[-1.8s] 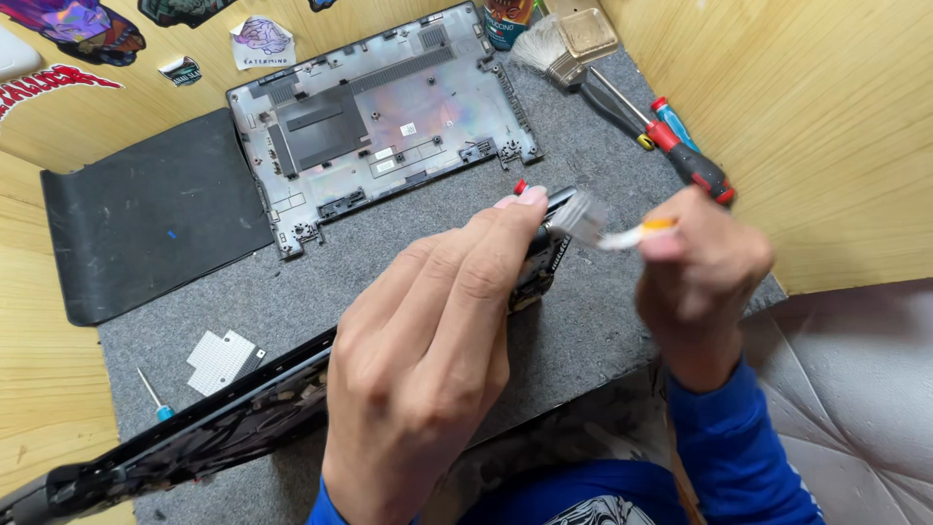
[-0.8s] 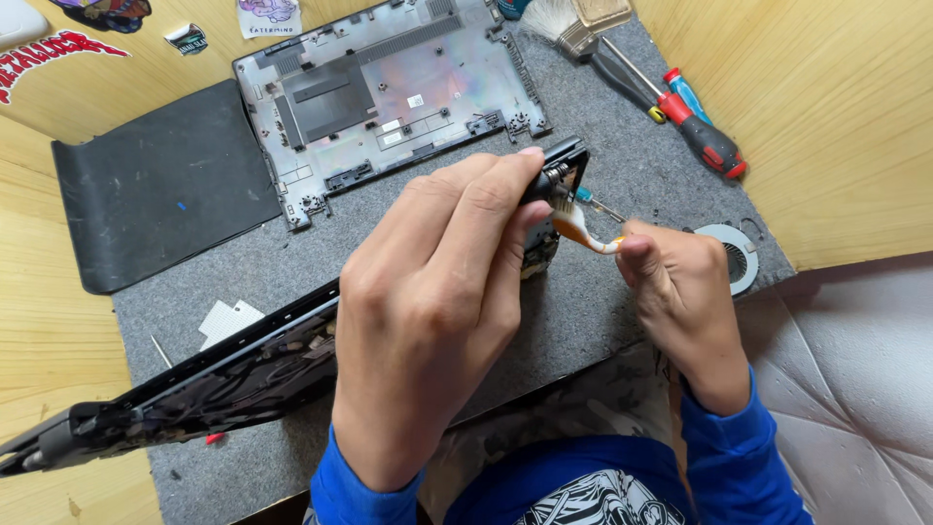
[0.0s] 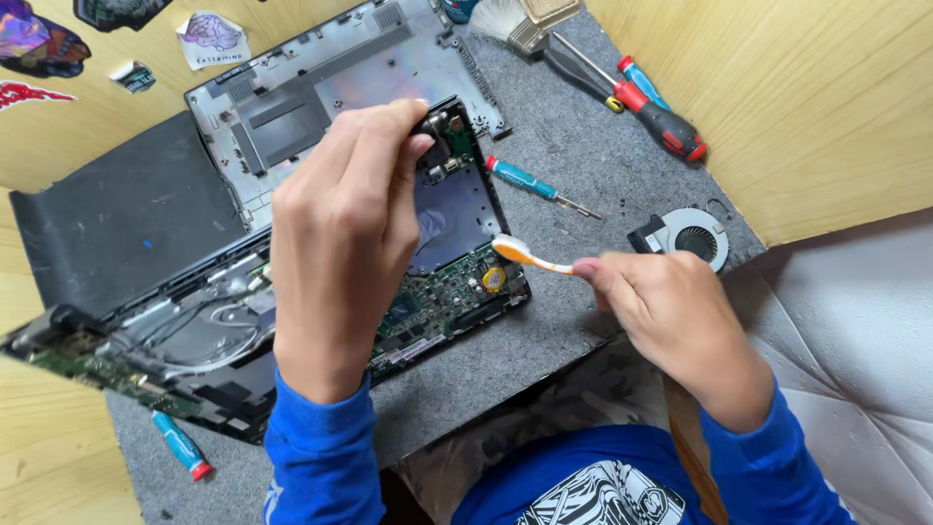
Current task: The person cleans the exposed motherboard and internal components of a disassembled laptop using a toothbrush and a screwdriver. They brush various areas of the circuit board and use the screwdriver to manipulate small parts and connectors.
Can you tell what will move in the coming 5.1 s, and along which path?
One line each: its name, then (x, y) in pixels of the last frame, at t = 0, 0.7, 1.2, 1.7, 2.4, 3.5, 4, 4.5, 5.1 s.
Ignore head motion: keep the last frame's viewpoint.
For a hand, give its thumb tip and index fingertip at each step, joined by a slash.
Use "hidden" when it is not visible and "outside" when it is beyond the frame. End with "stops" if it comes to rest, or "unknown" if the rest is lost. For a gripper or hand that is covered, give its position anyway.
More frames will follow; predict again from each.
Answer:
open laptop with exposed motherboard: (299, 292) (365, 310) (368, 305) (368, 305) (368, 305) (365, 336) (354, 350) stops
orange and white toothbrush: (583, 270) (600, 314) (583, 328) (581, 310) (596, 312) (556, 346) (575, 348) (557, 345) (471, 400)
left hand: (411, 133)/(419, 113) (437, 158)/(441, 164) (480, 247)/(500, 214) (515, 255)/(519, 253) (509, 252)/(513, 238) (382, 451)/(261, 430) (228, 463)/(202, 446) (197, 392)/(171, 361) (261, 481)/(244, 472)
right hand: (582, 268)/(609, 308) (614, 325)/(604, 299) (596, 349)/(572, 295) (602, 335)/(572, 284) (606, 333)/(593, 275) (571, 358)/(537, 316) (567, 370)/(556, 308) (552, 360)/(547, 295) (470, 458)/(442, 353)

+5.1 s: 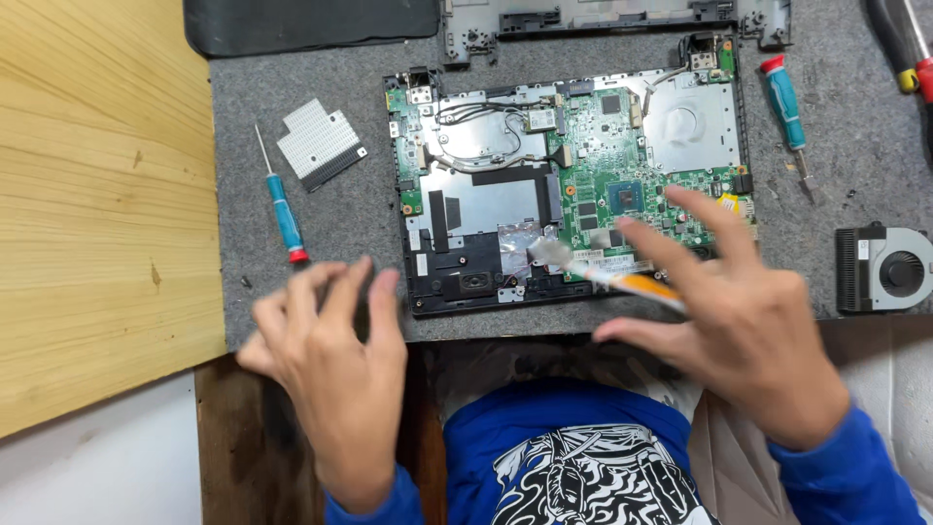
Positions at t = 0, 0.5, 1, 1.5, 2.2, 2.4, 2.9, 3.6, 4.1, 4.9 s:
open laptop with exposed motherboard: (571, 187) (553, 177) (548, 191) (554, 202) (554, 190) stops
orange and white toothbrush: (634, 283) (566, 287) (574, 270) (533, 266) (701, 336) (665, 346) (687, 342) (738, 329) (713, 337) (579, 328)
left hand: (394, 279)/(374, 264) (435, 360)/(403, 278) (347, 231)/(341, 233) (319, 155)/(308, 164) (489, 291)/(386, 232) (489, 289)/(399, 238) (485, 283)/(422, 236) (572, 337)/(569, 315) (556, 333)/(563, 319) (520, 342)/(470, 346)
right hand: (598, 339)/(627, 225) (568, 280)/(590, 221) (590, 289)/(582, 235) (534, 324)/(563, 251) (710, 347)/(689, 356) (683, 371)/(657, 371) (697, 353)/(677, 382) (738, 340)/(728, 323) (701, 345)/(719, 339) (575, 343)/(610, 351)

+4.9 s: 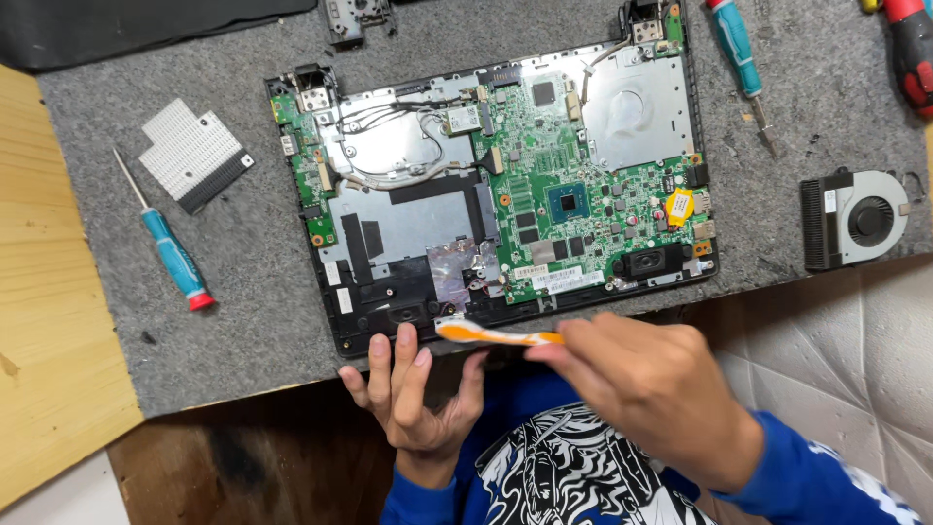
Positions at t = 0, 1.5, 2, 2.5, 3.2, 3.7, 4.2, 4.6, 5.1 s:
orange and white toothbrush: (539, 340) (465, 252) (548, 261) (547, 357) (627, 326) (610, 341) (570, 339) (678, 322) (792, 300)
left hand: (481, 354)/(427, 366) (347, 365)/(336, 380) (357, 355)/(358, 346) (358, 355)/(358, 349) (356, 359)/(359, 353) (361, 357)/(362, 352) (361, 354)/(362, 350) (372, 350)/(371, 346) (366, 358)/(361, 357)
right hand: (536, 358)/(573, 362) (447, 271)/(506, 277) (534, 280)/(590, 298) (538, 374)/(572, 386) (618, 338)/(650, 362) (601, 356)/(637, 371) (566, 357)/(612, 365) (670, 345)/(710, 350) (779, 311)/(825, 327)

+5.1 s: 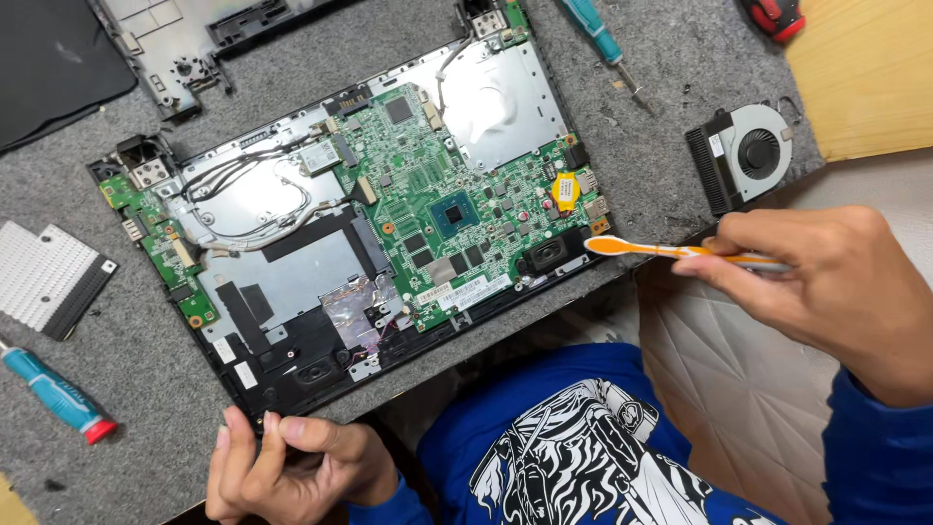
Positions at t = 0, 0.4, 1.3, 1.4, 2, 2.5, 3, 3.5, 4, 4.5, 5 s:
orange and white toothbrush: (697, 254) (682, 240) (606, 294) (591, 308) (621, 266) (546, 334) (506, 345) (573, 276) (503, 344) (602, 284) (582, 292)
left hand: (277, 429)/(275, 428) (275, 431)/(268, 423) (477, 325)/(469, 284) (476, 327)/(468, 286) (476, 327)/(465, 282) (456, 363)/(451, 332) (454, 365)/(449, 338) (451, 367)/(449, 338) stops
right hand: (686, 268)/(731, 273) (667, 250)/(699, 266) (598, 322)/(596, 295) (588, 329)/(587, 311) (616, 285)/(620, 267) (548, 361)/(539, 333) (511, 370)/(506, 346) (579, 297)/(582, 288) (509, 364)/(504, 343) (598, 305)/(607, 305) (581, 308)/(580, 299)

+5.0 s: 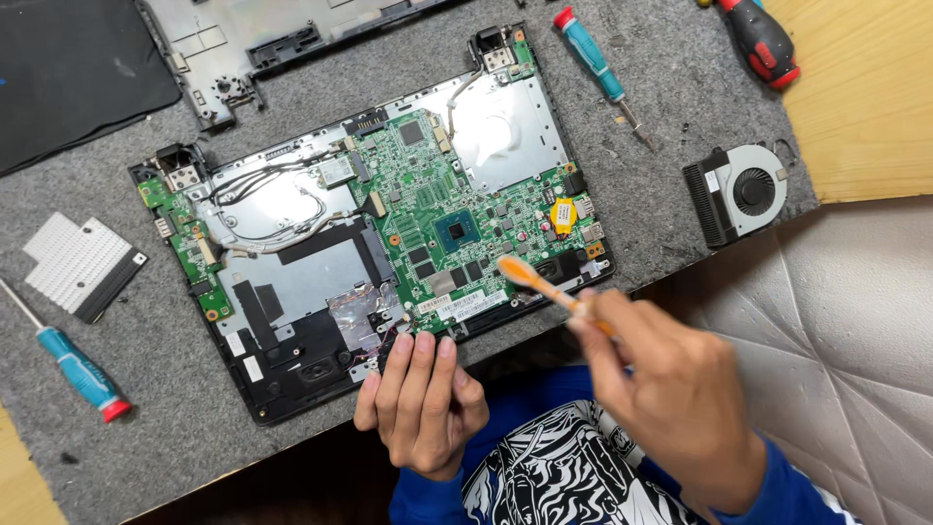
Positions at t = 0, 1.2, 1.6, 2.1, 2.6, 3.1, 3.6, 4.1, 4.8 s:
orange and white toothbrush: (583, 311) (526, 355) (584, 276) (658, 54) (683, 71) stops
teal precision screwdriver with red cap: (604, 76) (604, 76) (604, 76) (604, 76) (604, 76) (604, 76) (604, 76) (584, 57) (725, 366)
left hand: (449, 370)/(449, 346) (450, 371)/(453, 347) (449, 372)/(452, 344) (452, 372)/(455, 345) (453, 372)/(456, 346) (377, 372)/(363, 354) (369, 325)/(368, 329) (355, 357)/(361, 350) (663, 405)/(654, 400)
right hand: (582, 327)/(581, 318) (521, 370)/(535, 369) (574, 300)/(585, 292) (669, 67)/(683, 53) (554, 234)/(552, 192) (634, 228)/(626, 223) (802, 157)/(789, 142) (578, 82)/(588, 47) (758, 364)/(770, 325)

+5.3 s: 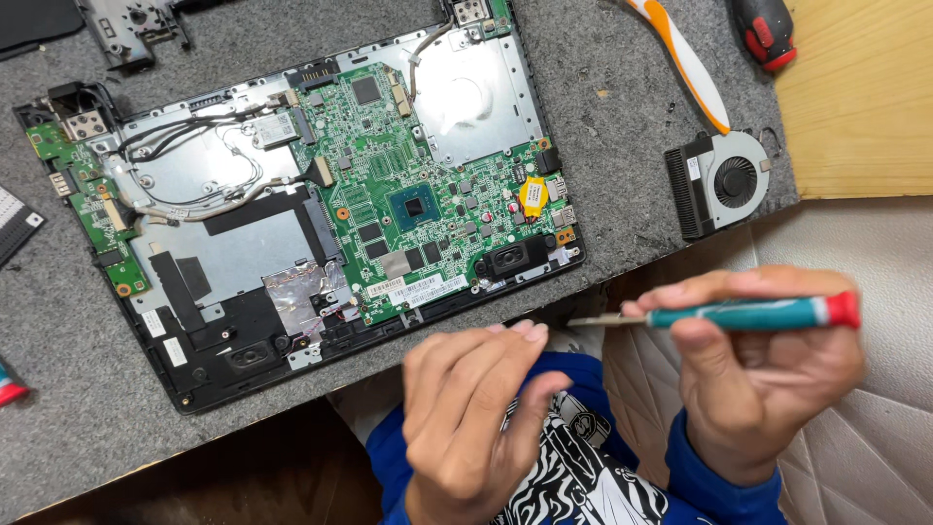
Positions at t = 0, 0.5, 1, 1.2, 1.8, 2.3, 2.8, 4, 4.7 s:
teal precision screwdriver with red cap: (707, 316) (685, 236) (679, 229) (663, 223) (678, 248) (650, 238) (623, 229) (710, 213) (861, 232)
left hand: (564, 373)/(542, 339) (465, 303)/(469, 297) (504, 291)/(524, 271) (628, 233)/(672, 159) (669, 232)/(693, 231) (650, 235)/(709, 216) (616, 256)/(633, 235) (566, 228)/(587, 172) (616, 220)/(615, 239)
right hand: (681, 315)/(750, 286) (647, 211)/(714, 215) (624, 208)/(684, 207) (632, 229)/(677, 196) (660, 256)/(685, 279) (638, 241)/(617, 227) (641, 249)/(667, 262) (662, 208)/(687, 166) (870, 220)/(890, 205)

